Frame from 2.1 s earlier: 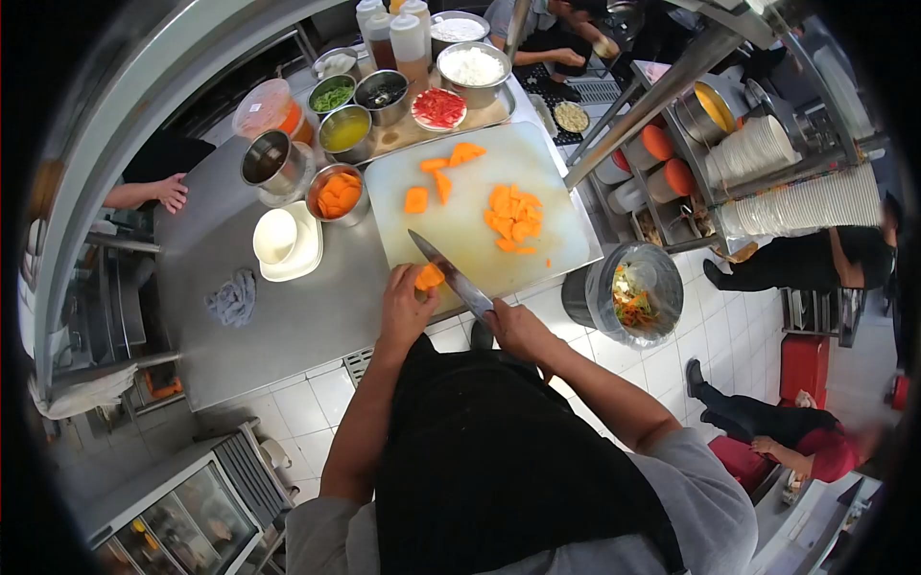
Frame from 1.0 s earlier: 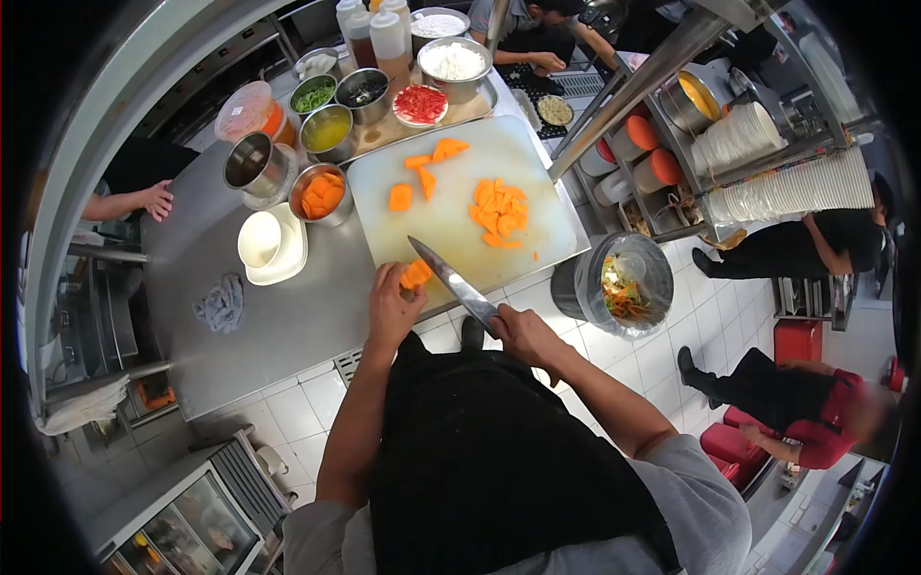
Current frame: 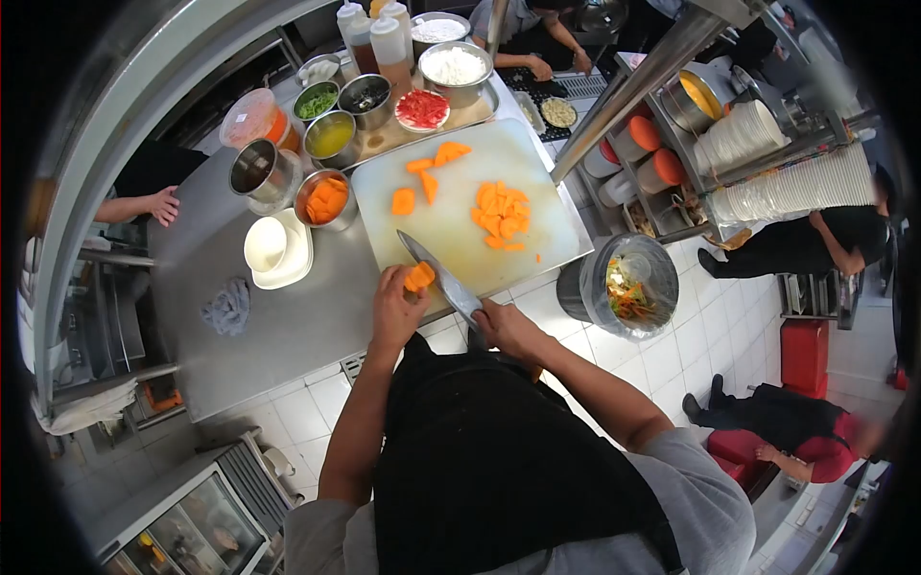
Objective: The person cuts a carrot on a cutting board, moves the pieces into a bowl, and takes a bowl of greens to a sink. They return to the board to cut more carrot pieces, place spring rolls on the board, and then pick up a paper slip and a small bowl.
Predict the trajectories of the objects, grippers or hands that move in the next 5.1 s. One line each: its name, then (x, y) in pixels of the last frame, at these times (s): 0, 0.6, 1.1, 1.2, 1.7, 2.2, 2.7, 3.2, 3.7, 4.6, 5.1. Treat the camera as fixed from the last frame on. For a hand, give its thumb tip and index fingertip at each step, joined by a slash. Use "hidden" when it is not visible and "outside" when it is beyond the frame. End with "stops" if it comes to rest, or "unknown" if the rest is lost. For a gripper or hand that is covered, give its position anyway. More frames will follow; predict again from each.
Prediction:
chef's knife with orange handle: (465, 302) (494, 294) (532, 285) (548, 278) (551, 286) (518, 288) (494, 308) (485, 312) (486, 316) (469, 305) (456, 297)
carrot chunk: (419, 277) (455, 269) (425, 282) (425, 282) (425, 282) (422, 278) (414, 277) stops
left hand: (422, 287)/(411, 267) (458, 254)/(456, 249) (495, 233)/(492, 233) (495, 225)/(492, 226) (433, 231)/(425, 229) (420, 278)/(410, 245) (415, 281)/(406, 261) (418, 286)/(410, 267) stops
right hand: (476, 310)/(485, 316) (510, 313)/(519, 325) (541, 309)/(545, 314) (555, 304)/(557, 312) (562, 305)/(565, 316) (529, 301)/(536, 305) (508, 321)/(517, 326) (498, 324)/(508, 327) (501, 330)/(512, 328) (481, 316)/(493, 318) (465, 305)/(476, 306)

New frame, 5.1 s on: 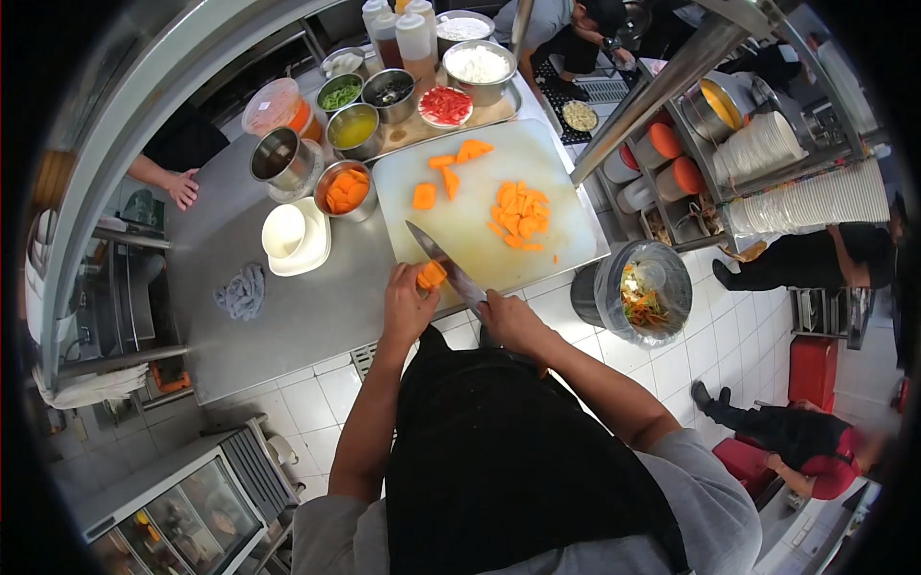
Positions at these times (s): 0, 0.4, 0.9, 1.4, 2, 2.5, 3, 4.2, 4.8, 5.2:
chef's knife with orange handle: (472, 293) (469, 293) (488, 301) (483, 300) (478, 296) (512, 294) (564, 303) (532, 306) (521, 309) (521, 308)
carrot chunk: (430, 275) (430, 276) (432, 277) (432, 276) (431, 277) (438, 269) (443, 281) (419, 274) (403, 277) (405, 278)
left hand: (433, 285)/(426, 264) (434, 286)/(425, 265) (433, 286)/(426, 265) (433, 286)/(425, 265) (433, 287)/(426, 265) (447, 273)/(439, 255) (485, 220)/(486, 207) (409, 280)/(407, 251) (394, 280)/(391, 264) (403, 284)/(391, 271)
right hand: (480, 302)/(491, 303) (477, 303)/(489, 303) (498, 313)/(508, 315) (491, 311)/(503, 312) (486, 302)/(493, 314) (526, 305)/(532, 318) (572, 318)/(575, 332) (542, 315)/(548, 327) (534, 320)/(540, 331) (534, 319)/(540, 330)

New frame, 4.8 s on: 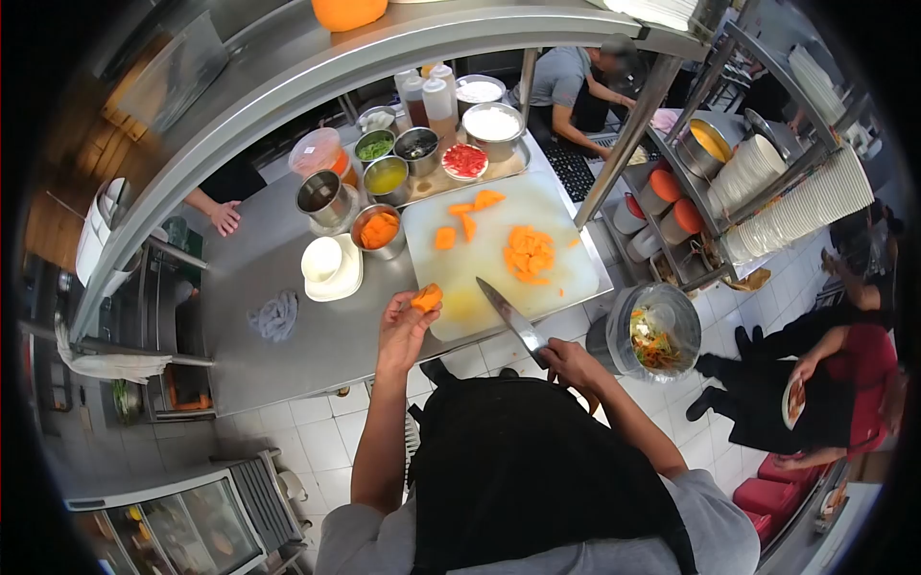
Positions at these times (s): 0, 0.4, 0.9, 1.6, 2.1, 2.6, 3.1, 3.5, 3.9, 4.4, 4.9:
chef's knife with orange handle: (531, 338) (530, 337) (530, 338) (531, 338) (535, 336) (513, 327) (506, 328) (509, 332) (506, 329) (507, 331) (507, 339)
carrot chunk: (426, 299) (427, 303) (429, 299) (438, 297) (431, 285) (444, 290) stops
left hand: (418, 304)/(415, 290) (426, 310)/(416, 299) (427, 305)/(420, 292) (445, 295)/(423, 279) (428, 289)/(420, 277) (449, 297)/(440, 280) stops
right hand: (543, 347)/(549, 358) (542, 345)/(549, 357) (542, 348)/(549, 359) (543, 349)/(550, 359) (545, 345)/(552, 356) (528, 353)/(523, 322) (524, 356)/(519, 324) (523, 357)/(516, 327) (521, 346)/(511, 322) (517, 349)/(513, 331) (517, 359)/(519, 344)

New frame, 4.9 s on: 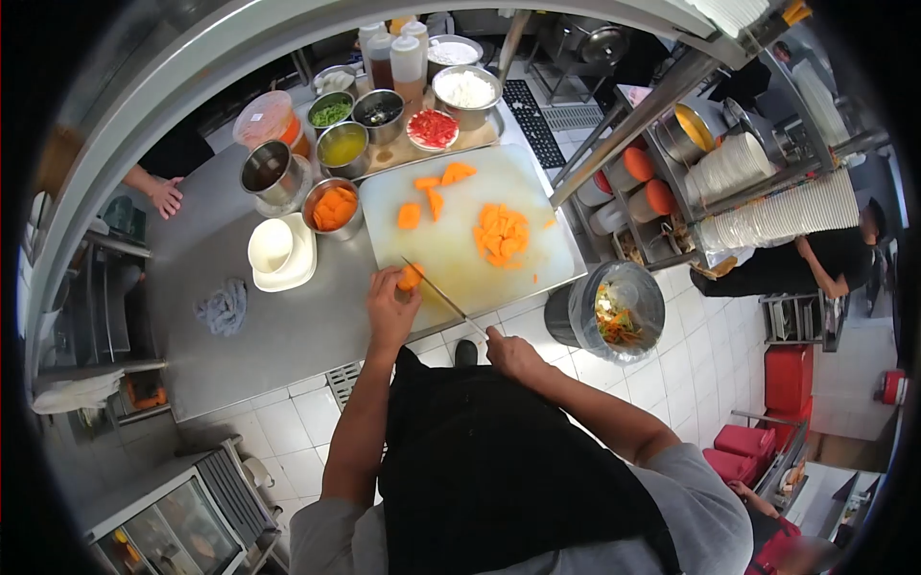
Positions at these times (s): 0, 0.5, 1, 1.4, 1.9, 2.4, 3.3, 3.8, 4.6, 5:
chef's knife with orange handle: (475, 325) (478, 318) (476, 322) (486, 310) (479, 317) (479, 323) (479, 325) (477, 321) (496, 303) (501, 331)
left hand: (412, 285)/(403, 271) (414, 287)/(407, 273) (414, 286)/(406, 273) (416, 287)/(408, 274) (416, 287)/(408, 274) (419, 288)/(405, 271) (418, 290)/(405, 273) (419, 288)/(407, 273) (407, 282)/(389, 267) (421, 271)/(429, 268)
right hand: (486, 346)/(488, 329) (495, 343)/(497, 332) (491, 346)/(495, 335) (503, 328)/(503, 315) (498, 345)/(491, 313) (499, 358)/(491, 322) (495, 359)/(486, 323) (494, 351)/(484, 316) (521, 310)/(500, 307) (531, 334)/(515, 339)

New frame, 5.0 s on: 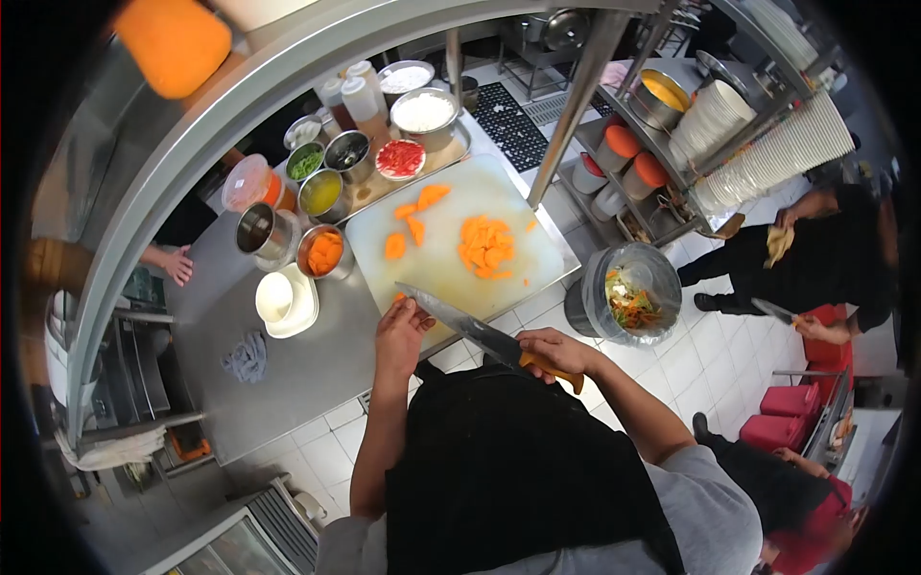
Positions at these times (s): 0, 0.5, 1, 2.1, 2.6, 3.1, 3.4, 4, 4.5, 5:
chef's knife with orange handle: (494, 341) (524, 330) (525, 299) (460, 289) (417, 307) hidden hidden hidden hidden hidden
small empty steel bowl: hidden hidden hidden hidden hidden (123, 482) (123, 482) (128, 473) (120, 478) (148, 479)
white towel: (118, 450) (118, 450) (118, 450) (118, 450) (118, 450) (118, 450) (127, 391) (181, 357) (130, 397) (128, 417)
left hand: (407, 297)/(415, 293) (449, 284)/(451, 276) (409, 322)/(410, 294) (335, 436)/(333, 430) (289, 462)/(287, 456) (153, 483)/(152, 481) (120, 541)/(118, 538) (135, 481)/(133, 478) (124, 489)/(124, 486) unknown
right hand: (523, 339)/(511, 346) (550, 344)/(538, 351) (550, 310)/(551, 321) (484, 314)/(478, 294) (427, 328)/(432, 299) (142, 439)/(123, 421) (143, 401)/(133, 382) (168, 365)/(167, 349) (141, 407)/(146, 399) unknown

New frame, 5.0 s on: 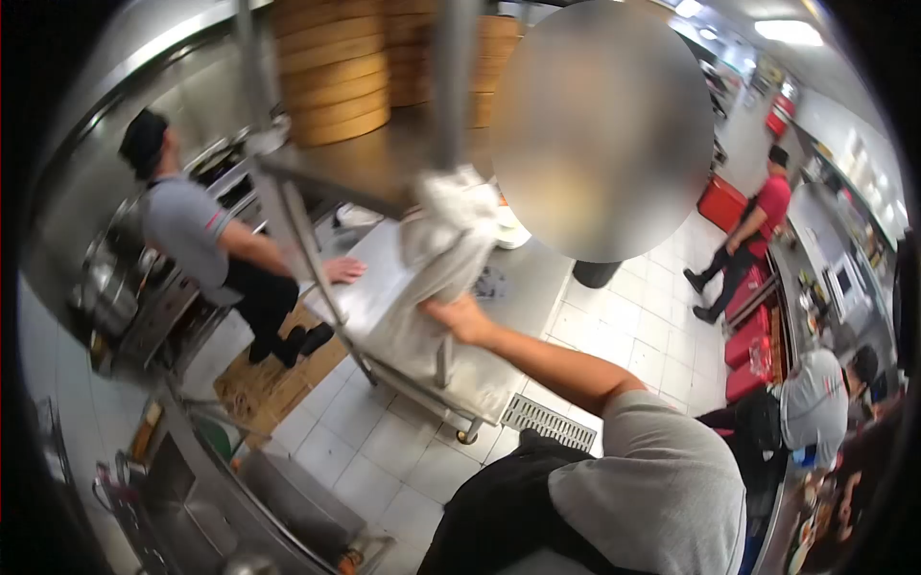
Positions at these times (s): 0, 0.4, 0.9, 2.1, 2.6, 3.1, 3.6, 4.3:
chef's knife with orange handle: hidden (574, 210) (574, 210) (591, 196) (590, 191) (585, 205) stops
small empty steel bowl: (363, 565) (534, 364) (532, 274) (538, 259) stops
white towel: (561, 164) (596, 139) stops

